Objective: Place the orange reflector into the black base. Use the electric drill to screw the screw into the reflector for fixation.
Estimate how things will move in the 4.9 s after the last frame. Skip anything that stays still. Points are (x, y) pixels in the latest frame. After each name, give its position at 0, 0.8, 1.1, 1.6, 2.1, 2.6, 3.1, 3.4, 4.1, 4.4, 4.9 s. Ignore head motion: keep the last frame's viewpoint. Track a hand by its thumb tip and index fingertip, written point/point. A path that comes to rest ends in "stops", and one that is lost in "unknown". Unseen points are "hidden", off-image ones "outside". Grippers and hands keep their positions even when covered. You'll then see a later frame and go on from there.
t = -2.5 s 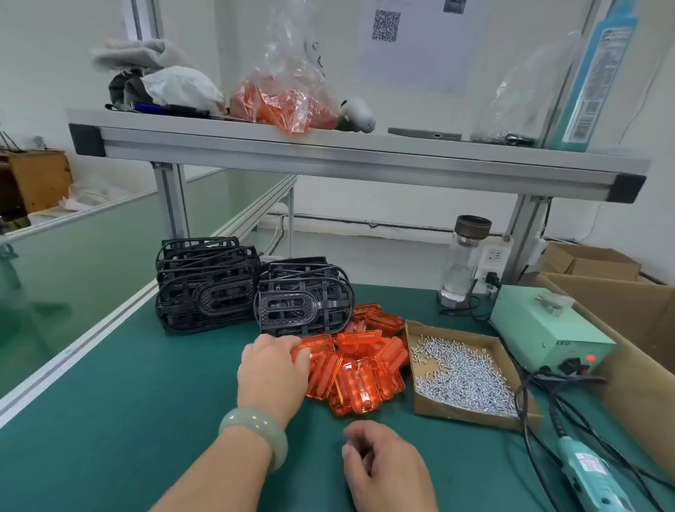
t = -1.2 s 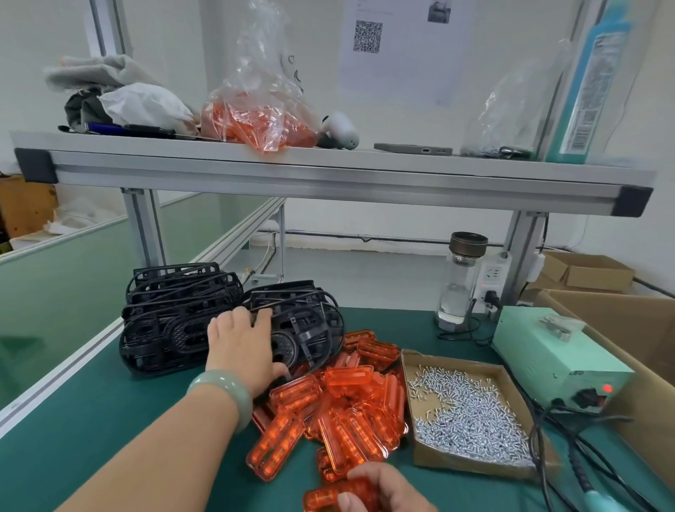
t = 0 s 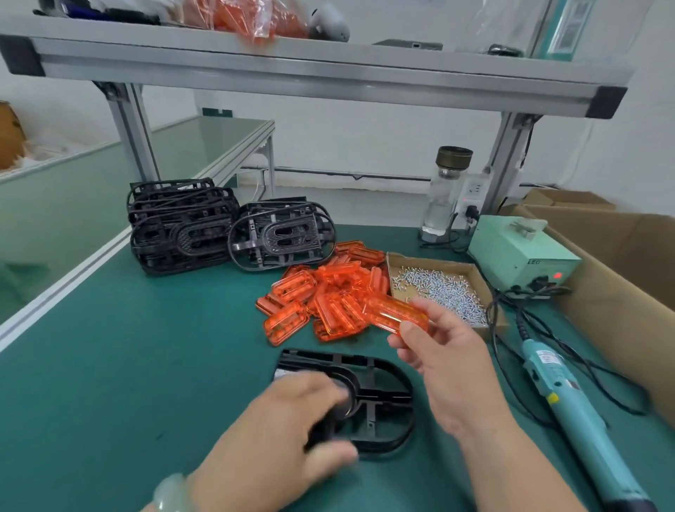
black oval plastic base: (344, 399) (345, 401) (345, 401) (348, 399) (346, 396) (385, 402) stops
orange reflector: (397, 315) (304, 352) (309, 349) (321, 394) (319, 394) (322, 396) (323, 396) (339, 409) (352, 414) (365, 398) (365, 398)
teal electric screwdriver: (578, 417) (578, 417) (578, 417) (578, 417) (578, 417) (578, 417) (578, 417) (570, 411) (466, 292) (483, 283) (520, 282)
left hand: (362, 446)/(353, 399) (293, 351)/(301, 316) (297, 354)/(302, 323) (316, 377)/(312, 368) (320, 376)/(325, 357) (315, 378)/(324, 381) (319, 373)/(335, 366) (333, 384)/(349, 379) (344, 401)/(360, 391) (390, 319)/(396, 311) (403, 313)/(416, 315)
right hand: (398, 324)/(404, 297) (346, 458)/(360, 336) (356, 463)/(365, 334) (354, 458)/(368, 333) (353, 458)/(365, 332) (356, 435)/(379, 324) (540, 424)/(585, 382) (538, 424)/(563, 438) (469, 275)/(435, 281) (483, 281)/(443, 272) (518, 281)/(470, 269)

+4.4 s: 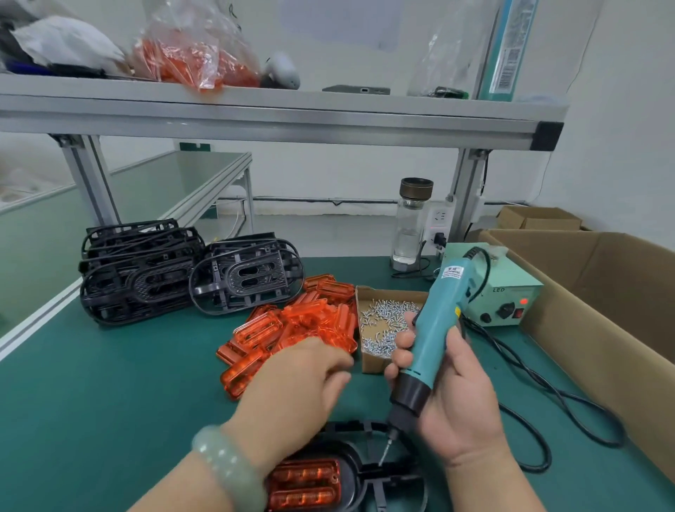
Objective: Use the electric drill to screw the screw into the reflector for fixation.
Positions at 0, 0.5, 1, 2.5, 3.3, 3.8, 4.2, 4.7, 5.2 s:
orange reflector: (304, 485) (304, 485) (304, 485) (304, 485) (304, 485) (304, 485) (304, 485) (304, 485) (311, 465)
teal electric screwdriver: (435, 329) (471, 326) (463, 320) (461, 370) (444, 387) (441, 389) (436, 385) (447, 377) (451, 336)
small silver screw: hidden hidden hidden hidden (325, 403) (338, 407) (343, 404) (340, 411) (356, 418)
left hand: (351, 366)/(358, 356) (371, 354)/(384, 354) (373, 335)/(374, 340) (350, 479)/(367, 466) (316, 403)/(320, 408) (326, 410)/(331, 423) (328, 409)/(331, 435) (305, 414)/(308, 419) (323, 439)/(332, 438)
right hand: (442, 319)/(404, 312) (476, 319)/(431, 307) (480, 317)/(435, 303) (456, 318)/(447, 327) (445, 334)/(441, 330) (437, 341)/(438, 334) (433, 340)/(434, 332) (450, 331)/(446, 333) (425, 298)/(430, 306)

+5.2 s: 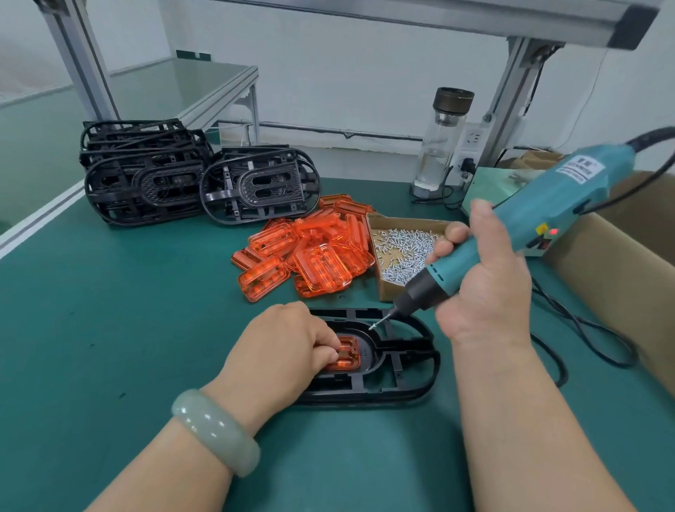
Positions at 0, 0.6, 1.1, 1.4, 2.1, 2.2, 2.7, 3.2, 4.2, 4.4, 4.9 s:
orange reflector: (337, 354) (342, 352) (344, 352) (346, 353) (348, 354) (348, 353) (348, 349) (348, 351) (345, 337) stops
teal electric screwdriver: (512, 227) (494, 231) (485, 224) (455, 208) (443, 207) (444, 206) (516, 216) (505, 250) (512, 260) (514, 261) (508, 257)
small silver screw: (373, 326) (362, 342) (361, 344) (361, 346) stops
left hand: (343, 339)/(351, 340) (343, 339)/(352, 339) (344, 339)/(352, 337) (344, 339)/(355, 333) (345, 338)/(357, 331) (346, 335)/(358, 331) (346, 337)/(357, 336) (347, 338)/(358, 334) (353, 277)/(409, 256) (361, 279)/(403, 282) (388, 273)/(388, 272)
right hand: (468, 202)/(473, 212) (444, 225)/(446, 222) (426, 225)/(431, 219) (385, 224)/(394, 208) (371, 242)/(385, 230) (370, 243)/(382, 226) (447, 219)/(457, 197) (474, 227)/(478, 223) (487, 233)/(491, 235) (492, 234)/(493, 234) (484, 231)/(486, 231)

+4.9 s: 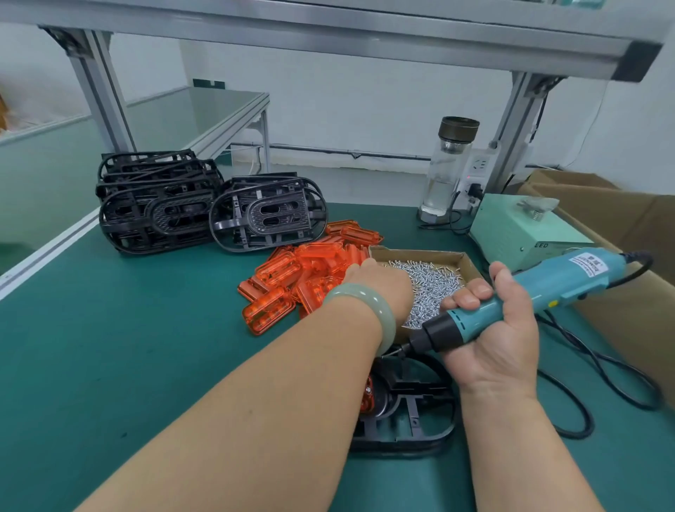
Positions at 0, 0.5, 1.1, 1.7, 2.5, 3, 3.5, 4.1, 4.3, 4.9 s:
teal electric screwdriver: (519, 296) (510, 293) (502, 293) (484, 301) (484, 308) (487, 306) stops
small silver screw: hidden hidden hidden hidden (333, 339) (344, 345) (345, 341) (347, 339) (351, 336) (349, 342)
left hand: (396, 305)/(395, 303) (400, 281)/(407, 286) (317, 315)/(326, 302) (320, 327)/(326, 321) (334, 342)/(347, 338) (342, 343)/(355, 344) (338, 335)/(351, 337) (341, 330)/(349, 347) (347, 339)/(358, 327) (351, 344)/(355, 333)
right hand: (494, 267)/(495, 267) (485, 267)/(485, 265) (476, 265)/(478, 265) (469, 262)/(466, 274) (481, 273)/(474, 277) (482, 269)/(474, 274) (477, 267)/(473, 274) (472, 267)/(471, 275) (482, 269)/(476, 274) (476, 267)/(474, 275)

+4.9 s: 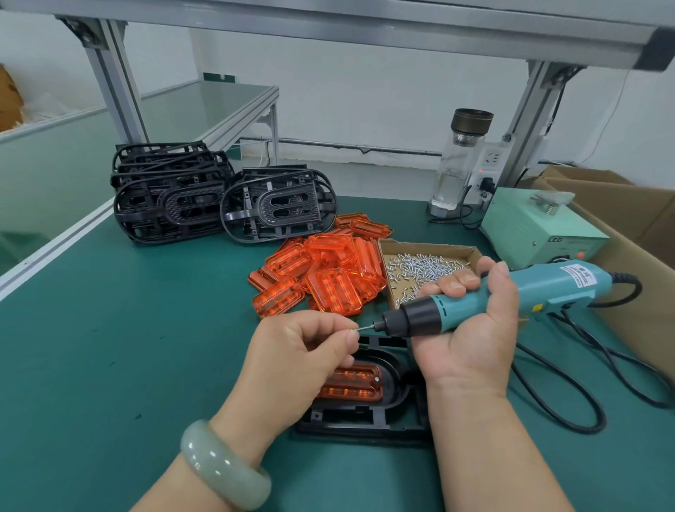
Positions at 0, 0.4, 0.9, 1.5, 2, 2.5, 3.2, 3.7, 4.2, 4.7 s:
black oval plastic base: (374, 390) (374, 390) (392, 393) (392, 393) (392, 402) (392, 402) (390, 400) (389, 400) (386, 402) (391, 404)
orange reflector: (349, 382) (349, 382) (366, 384) (367, 386) (364, 395) (364, 397) (362, 396) (361, 395) (356, 397) (366, 397)
teal electric screwdriver: (498, 296) (514, 289) (507, 289) (515, 286) (496, 268) (473, 263) (441, 243) (446, 247) (404, 241) (423, 252)
small silver screw: (377, 380) (377, 380) (397, 383) (398, 384) (398, 389) (398, 390) (396, 389) (395, 389) hidden hidden
small silver screw: (358, 330) (358, 341) (354, 341) (357, 344) (354, 374) (345, 385) (337, 389) (335, 388) (330, 390) (337, 392)
left hand: (359, 333)/(364, 322) (317, 360)/(325, 359) (363, 351)/(364, 339) (348, 348)/(361, 335) (349, 396)/(352, 370) (352, 408)/(353, 369) (351, 405)/(354, 366) (350, 405)/(354, 366) (360, 406)/(365, 380) (363, 407)/(352, 391)
right hand: (487, 258)/(485, 266) (489, 256)/(487, 265) (486, 256)/(483, 264) (488, 253)/(488, 259) (455, 256)/(452, 251) (422, 256)/(422, 246) (367, 274)/(366, 247) (375, 275)/(371, 250) (327, 287)/(327, 255) (341, 296)/(350, 275)

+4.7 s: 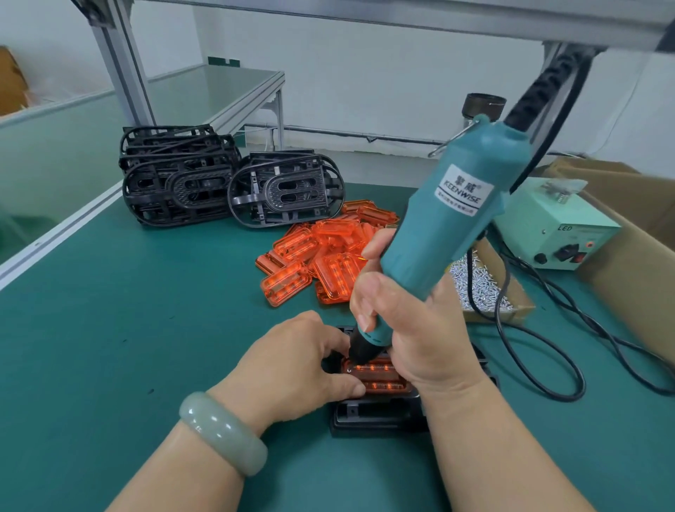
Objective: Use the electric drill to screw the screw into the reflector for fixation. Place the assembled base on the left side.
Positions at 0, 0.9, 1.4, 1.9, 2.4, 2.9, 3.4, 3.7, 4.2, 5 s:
black oval plastic base: (401, 384) (401, 381) (403, 380) (384, 379) (192, 301) (82, 265) (70, 254) (65, 256) stops
orange reflector: (378, 376) (378, 371) (378, 371) (367, 378) (180, 293) (122, 281) (80, 272) (60, 268) stops
teal electric screwdriver: (440, 232) (483, 239) (553, 251) (574, 264) (536, 271) (509, 263) (499, 255) (490, 249) (480, 250) (482, 257)
black oval plastic base: (286, 190) (286, 190) (286, 190) (286, 190) (286, 190) (286, 190) (286, 190) (286, 190) (293, 189) (231, 197)
left hand: (372, 388)/(362, 372) (367, 379)/(364, 340) (369, 378)/(364, 337) (407, 427)/(409, 313) (232, 322)/(228, 252) (144, 255)/(102, 263) (134, 237)/(80, 235) (223, 194)/(202, 157) (267, 206)/(269, 156) (213, 194)/(210, 175)
right hand: (355, 276)/(365, 254) (400, 265)/(400, 238) (487, 244)/(490, 223) (544, 240)/(546, 225) (528, 242)/(536, 230) (486, 245)/(488, 229) (472, 243)/(473, 227) (464, 230)/(457, 226) (458, 237)/(452, 227) (456, 247)/(450, 231)

